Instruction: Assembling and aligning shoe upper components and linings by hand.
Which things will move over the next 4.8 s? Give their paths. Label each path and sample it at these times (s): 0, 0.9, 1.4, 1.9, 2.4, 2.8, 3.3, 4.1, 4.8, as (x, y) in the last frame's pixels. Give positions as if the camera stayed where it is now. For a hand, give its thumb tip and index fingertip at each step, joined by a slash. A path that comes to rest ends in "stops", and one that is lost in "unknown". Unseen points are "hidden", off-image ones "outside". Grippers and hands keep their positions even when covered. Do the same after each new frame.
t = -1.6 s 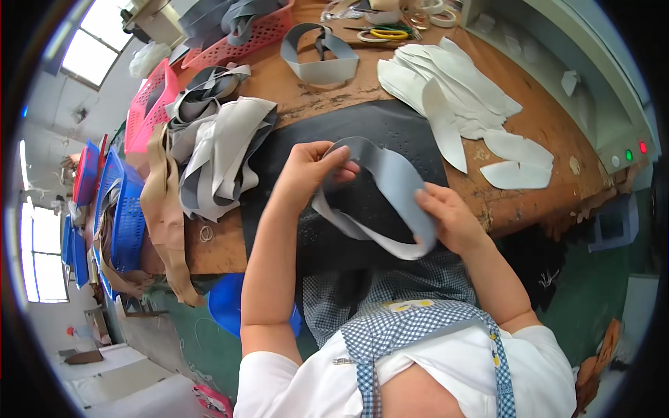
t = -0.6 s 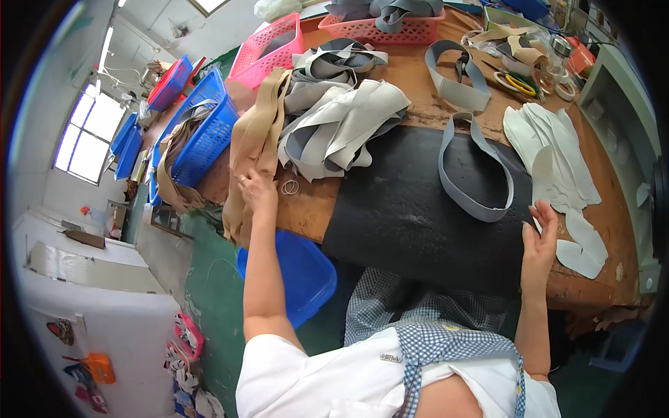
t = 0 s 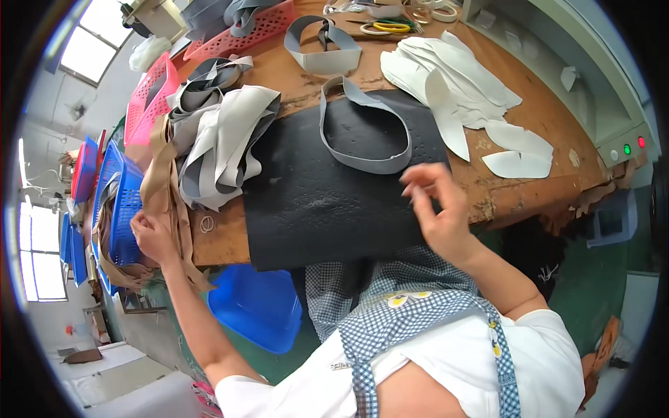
gray leather shoe upper loop: (365, 129) (365, 129) (365, 129) (365, 129) (365, 129) (365, 129) (360, 118) (390, 169) (394, 171)
beige lining strip: (162, 199) (426, 192) (435, 184) (430, 178) (424, 172) (423, 176) (497, 193) (380, 161) (386, 161)
left hand: (140, 215)/(137, 215) (408, 214)/(394, 182) (433, 195)/(429, 188) (437, 209)/(426, 192) (384, 183)/(378, 164) (385, 192)/(379, 174) (364, 131)/(357, 130) (377, 208)/(370, 194) (390, 200)/(381, 178)
right hand: (414, 195)/(407, 180) (443, 190)/(427, 179) (446, 180)/(442, 171) (451, 175)/(446, 191) (460, 236)/(449, 249) (464, 186)/(444, 195) (516, 198)/(500, 199) (418, 180)/(392, 162) (414, 194)/(404, 179)

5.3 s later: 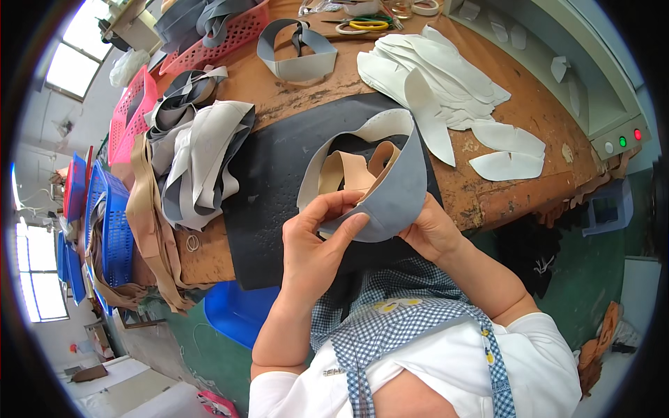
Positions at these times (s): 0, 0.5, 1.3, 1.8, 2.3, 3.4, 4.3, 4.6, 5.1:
gray leather shoe upper loop: (370, 182) (371, 182) (370, 182) (372, 181) (373, 180) (351, 168) (329, 184) stops
beige lining strip: (360, 172) (359, 173) (357, 175) (372, 179) (373, 176) (340, 151) (344, 163) stops
left hand: (366, 219)/(359, 197) (365, 218)/(358, 199) (360, 217)/(354, 203) (357, 226)/(352, 221) (359, 229)/(361, 213) (342, 196)/(339, 182) (349, 209)/(347, 199) stops
right hand: (391, 206)/(382, 191) (392, 211)/(380, 192) (389, 210)/(379, 192) (415, 209)/(391, 177) (390, 189)/(390, 169) (354, 168)/(350, 142) (371, 163)/(366, 153) stops

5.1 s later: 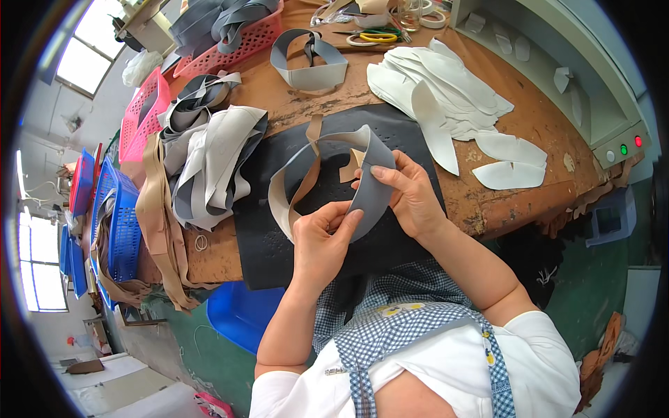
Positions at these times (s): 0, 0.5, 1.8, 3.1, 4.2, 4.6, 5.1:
gray leather shoe upper loop: (340, 185) (340, 185) (320, 175) (323, 181) (332, 146) (332, 146) (325, 148)
beige lining strip: (353, 167) (352, 172) (365, 180) (369, 182) (438, 184) (444, 199) (448, 223)
left hand: (358, 213)/(358, 206) (361, 214)/(360, 205) (306, 180)/(298, 181) (306, 200)/(304, 197) (392, 184)/(392, 165) (420, 221)/(417, 214) (315, 172)/(312, 167)
right hand: (378, 169)/(375, 159) (395, 154)/(363, 163) (383, 168)/(375, 151) (385, 171)/(371, 164) (464, 197)/(447, 154) (456, 222)/(431, 224) (465, 246)/(448, 239)

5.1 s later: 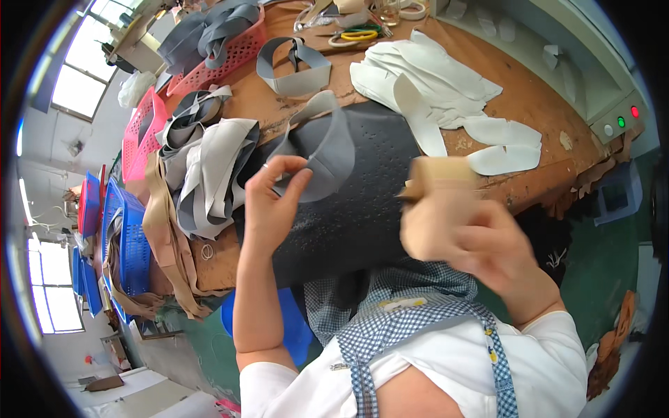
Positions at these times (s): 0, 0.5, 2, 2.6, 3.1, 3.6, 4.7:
gray leather shoe upper loop: (316, 149) (353, 187) (358, 195) (356, 190) (361, 190) (346, 182) (360, 181)
beige lining strip: (437, 212) (358, 187) (357, 186) (355, 189) (364, 187) (348, 173) (306, 198)
left hand: (308, 174)/(305, 168) (343, 228)/(342, 217) (353, 221)/(348, 206) (343, 225)/(340, 219) (363, 230)/(360, 223) (342, 209)/(336, 200) (363, 213)/(364, 212)
right hand: (455, 234)/(438, 228) (377, 195)/(360, 191) (381, 210)/(373, 203) (400, 204)/(381, 181) (379, 201)/(374, 180) (369, 162)/(357, 150) (389, 180)/(381, 165)

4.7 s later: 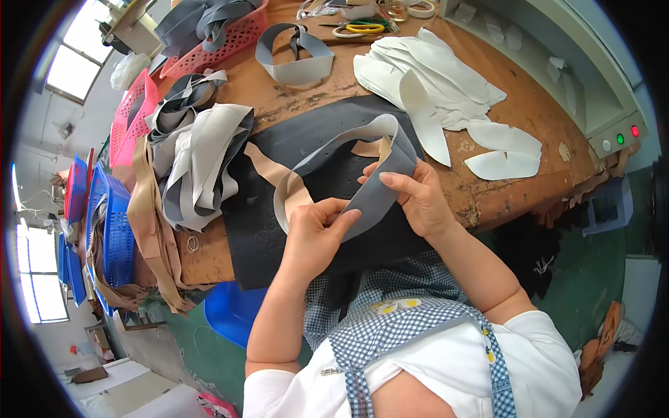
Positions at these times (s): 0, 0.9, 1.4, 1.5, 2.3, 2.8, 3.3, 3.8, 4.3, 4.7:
gray leather shoe upper loop: (353, 178) (339, 184) (338, 178) (338, 178) (330, 188) (331, 186) (297, 168) (348, 163) (321, 190) (320, 195)
beige lining strip: (296, 193) (344, 172) (347, 163) (347, 164) (288, 205) (288, 202) (283, 185) (385, 157) (360, 179) (356, 185)
left hand: (355, 211)/(356, 210) (340, 192)/(342, 196) (350, 217)/(344, 206) (349, 217)/(344, 206) (350, 199)/(349, 195) (352, 209)/(348, 204) (338, 223)/(342, 206) (318, 197)/(326, 180) (326, 214)/(335, 196) (346, 223)/(347, 200)
right hand: (384, 178)/(376, 161) (359, 210)/(351, 189) (357, 200)/(351, 180) (356, 199)/(351, 179) (358, 178)/(354, 164) (357, 166)/(360, 149) (371, 206)/(353, 160) (373, 215)/(376, 199) (365, 242)/(373, 223) (357, 250)/(372, 218)

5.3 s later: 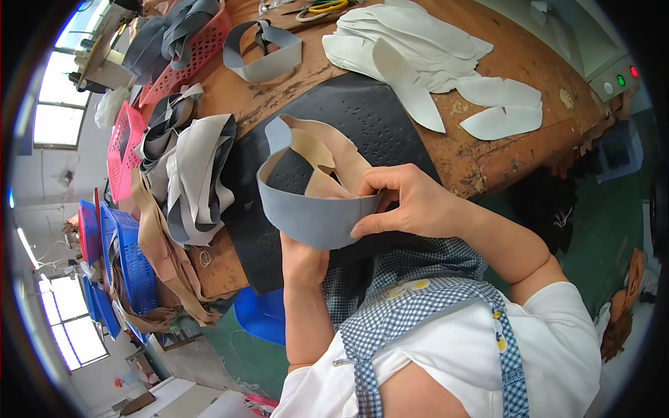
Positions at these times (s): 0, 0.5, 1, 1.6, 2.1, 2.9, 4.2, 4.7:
gray leather shoe upper loop: (317, 193) (318, 195) (317, 188) (321, 187) (315, 189) (312, 171) (332, 157) (231, 123)
beige lining strip: (340, 176) (340, 176) (341, 182) (338, 180) (329, 194) (326, 154) (361, 192) (466, 150)
left hand: (333, 221)/(321, 198) (347, 238)/(334, 210) (352, 220)/(335, 189) (357, 221)/(344, 198) (351, 228)/(328, 189) (295, 254)/(291, 246) (280, 168)/(297, 165) (186, 102)/(195, 94)
right hand: (359, 237)/(367, 215) (363, 229)/(373, 216) (361, 229)/(378, 221) (359, 202)/(363, 211) (344, 193)/(358, 208) (340, 133)/(349, 135) (361, 178)/(351, 170) (479, 119)/(459, 120)

